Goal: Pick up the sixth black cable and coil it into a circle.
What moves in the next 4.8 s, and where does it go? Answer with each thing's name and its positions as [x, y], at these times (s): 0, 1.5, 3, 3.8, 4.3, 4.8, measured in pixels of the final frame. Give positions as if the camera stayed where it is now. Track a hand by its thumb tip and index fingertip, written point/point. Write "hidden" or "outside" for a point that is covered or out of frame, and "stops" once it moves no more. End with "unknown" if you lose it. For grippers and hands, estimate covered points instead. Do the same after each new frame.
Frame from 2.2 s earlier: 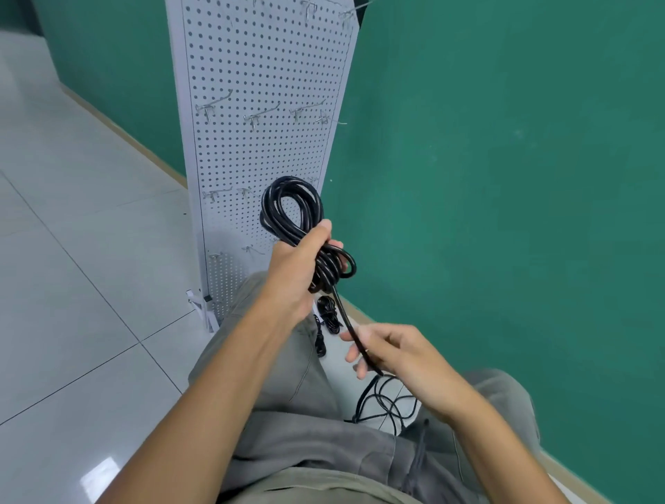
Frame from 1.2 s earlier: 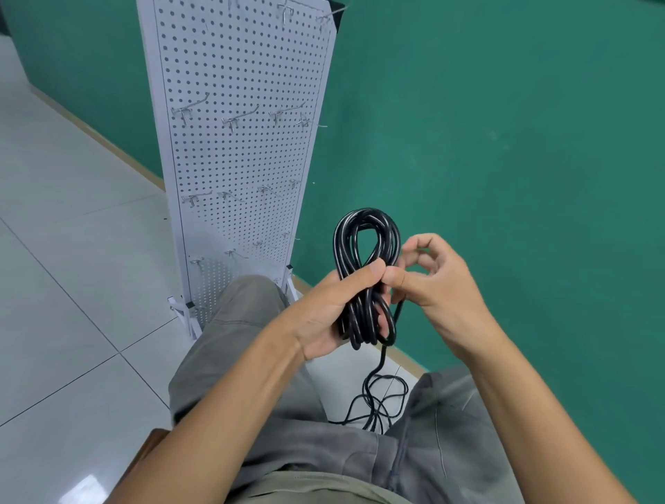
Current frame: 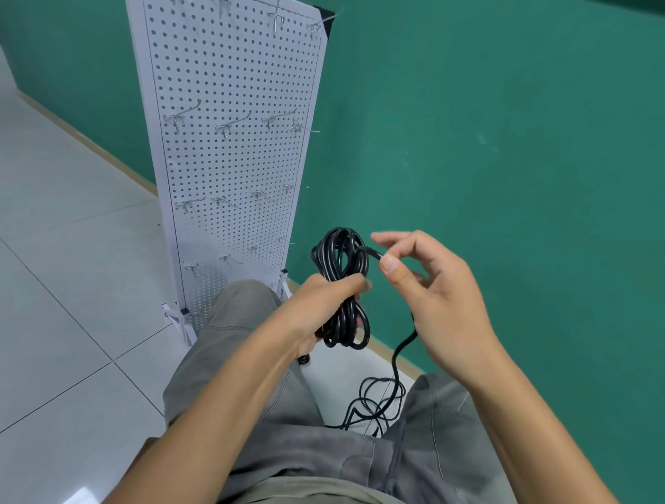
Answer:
thick black power cable: [344, 279] [374, 308] [391, 307] [396, 308] [397, 304] [384, 281]
left hand: [372, 285]/[358, 293] [406, 325]/[410, 324] [425, 336]/[416, 317] [430, 337]/[402, 291] [431, 330]/[393, 235] [428, 303]/[372, 214]
right hand: [381, 260]/[384, 273] [376, 245]/[371, 238] [389, 239]/[396, 270] [404, 243]/[400, 262] [403, 234]/[408, 268] [378, 215]/[399, 247]

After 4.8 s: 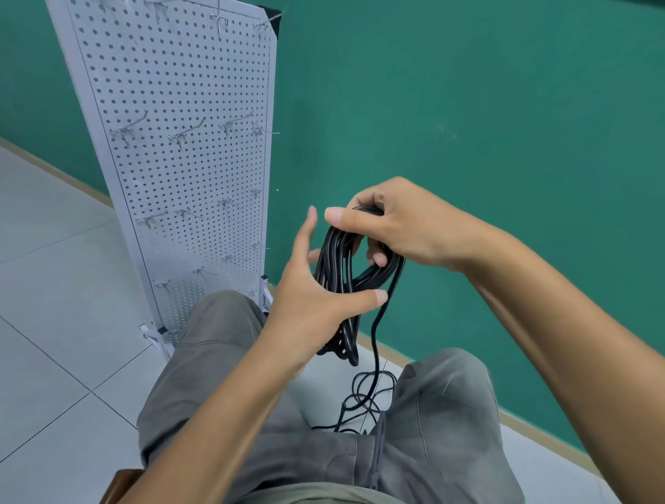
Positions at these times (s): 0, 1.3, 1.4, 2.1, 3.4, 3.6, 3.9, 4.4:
thick black power cable: [345, 279] [342, 286] [343, 286] [326, 269] [275, 256] [299, 264] [302, 265] [308, 268]
left hand: [389, 295]/[329, 212] [374, 301]/[373, 290] [377, 305]/[369, 296] [356, 278]/[359, 271] [297, 231]/[293, 262] [303, 224]/[320, 265] [301, 224]/[325, 272] [341, 271]/[338, 274]
right hand: [330, 212]/[356, 242] [304, 218]/[323, 235] [308, 218]/[330, 240] [337, 182]/[318, 227] [305, 290]/[329, 257] [298, 293]/[342, 257] [328, 281]/[328, 272] [325, 273]/[345, 277]

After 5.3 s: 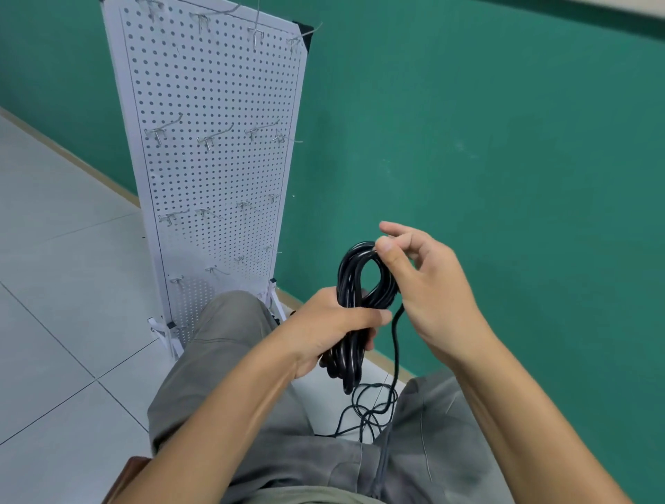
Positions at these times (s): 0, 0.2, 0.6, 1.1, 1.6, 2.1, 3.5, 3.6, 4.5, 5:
thick black power cable: [359, 303] [355, 302] [342, 298] [245, 244] [272, 260] [332, 286] [345, 299] [344, 297] [247, 261] [292, 274]
left hand: [388, 317]/[377, 322] [386, 313]/[379, 317] [379, 304]/[363, 304] [275, 231]/[265, 244] [294, 250]/[288, 270] [356, 263]/[353, 294] [377, 310]/[382, 307] [378, 311]/[378, 307] [268, 248]/[268, 259] [313, 263]/[312, 279]
right hand: [379, 239]/[377, 262] [372, 236]/[369, 255] [361, 228]/[356, 217] [332, 321]/[314, 349] [341, 297]/[317, 292] [336, 281]/[376, 265] [358, 229]/[351, 249] [359, 230]/[349, 241] [331, 343]/[327, 357] [336, 302]/[330, 296]

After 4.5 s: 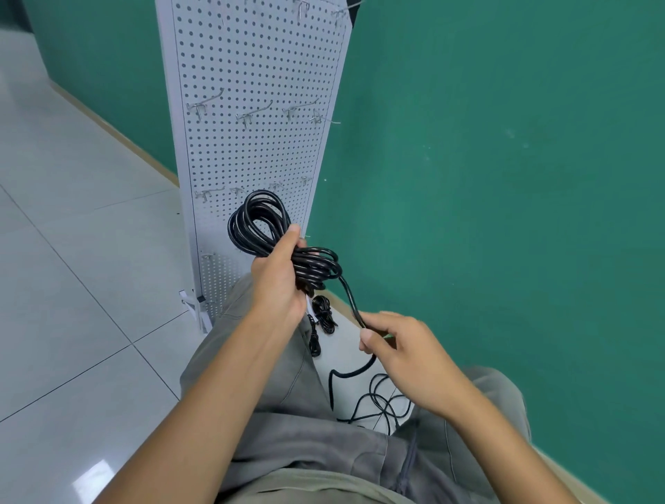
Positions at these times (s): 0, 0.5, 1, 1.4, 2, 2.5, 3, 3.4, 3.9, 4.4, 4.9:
thick black power cable: [283, 241] [328, 257] [364, 267] [379, 277] [355, 268] [363, 275] [419, 297] [431, 307] [416, 290] [415, 273] [415, 302]
left hand: [303, 229]/[303, 241] [349, 248]/[346, 264] [387, 248]/[388, 270] [409, 254]/[408, 287] [376, 282]/[384, 271] [382, 292]/[394, 277] [405, 327]/[403, 314] [416, 334]/[413, 335] [425, 304]/[430, 289] [447, 280]/[445, 279] [443, 295]/[430, 296]
right hand: [363, 331]/[357, 345] [372, 290]/[368, 283] [383, 284]/[394, 279] [387, 277]/[419, 278] [416, 281]/[413, 284] [431, 276]/[441, 296] [446, 190]/[439, 256] [396, 211]/[421, 246] [422, 239]/[422, 258] [439, 268]/[449, 273] [463, 306]/[457, 329]

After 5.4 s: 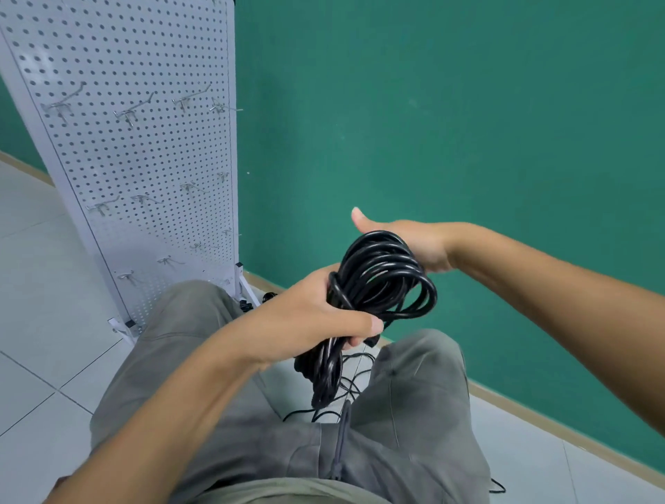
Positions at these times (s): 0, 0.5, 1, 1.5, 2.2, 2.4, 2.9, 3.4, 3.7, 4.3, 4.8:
thick black power cable: [355, 303] [380, 315] [348, 288] [311, 268] [322, 278] [332, 299] [371, 308] [371, 314] [358, 303] [341, 272] [331, 267]
left hand: [375, 325]/[362, 307] [398, 347]/[377, 337] [373, 304]/[360, 300] [331, 264]/[331, 262] [330, 263]/[333, 261] [349, 294]/[352, 284] [381, 328]/[363, 329] [401, 321]/[389, 315] [391, 301]/[371, 304] [364, 249]/[363, 259] [330, 221]/[381, 247]
right hand: [350, 216]/[362, 279] [310, 192]/[354, 245] [330, 221]/[348, 237] [329, 251]/[345, 256] [357, 264]/[382, 265] [369, 201]/[388, 272] [308, 182]/[354, 253] [363, 249]/[364, 259] [379, 224]/[377, 234] [358, 215]/[343, 232] [355, 207]/[334, 205]

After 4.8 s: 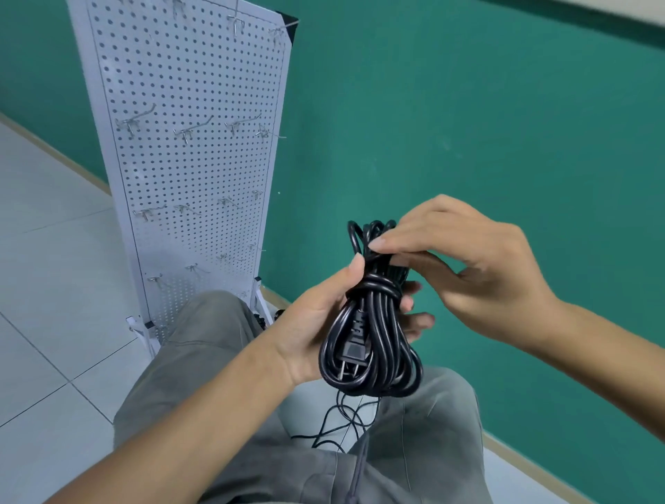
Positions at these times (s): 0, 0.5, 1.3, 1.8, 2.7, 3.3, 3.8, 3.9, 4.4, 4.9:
thick black power cable: [374, 301] [365, 289] [361, 290] [359, 303] [348, 302] [354, 306] [357, 311] [355, 310] [356, 322] [367, 331]
left hand: [381, 260]/[422, 287] [374, 268]/[391, 270] [373, 263]/[367, 264] [365, 280]/[354, 278] [352, 282]/[353, 262] [355, 287]/[360, 263] [361, 293]/[368, 270] [359, 290]/[366, 267] [362, 299]/[369, 279] [352, 285]/[363, 278]
right hand: [400, 247]/[382, 244] [399, 256]/[405, 227] [399, 250]/[390, 240] [401, 260]/[437, 220] [387, 287]/[388, 253] [378, 291]/[372, 267] [380, 285]/[378, 312] [378, 280]/[376, 302] [379, 285]/[368, 281] [395, 299]/[389, 289]

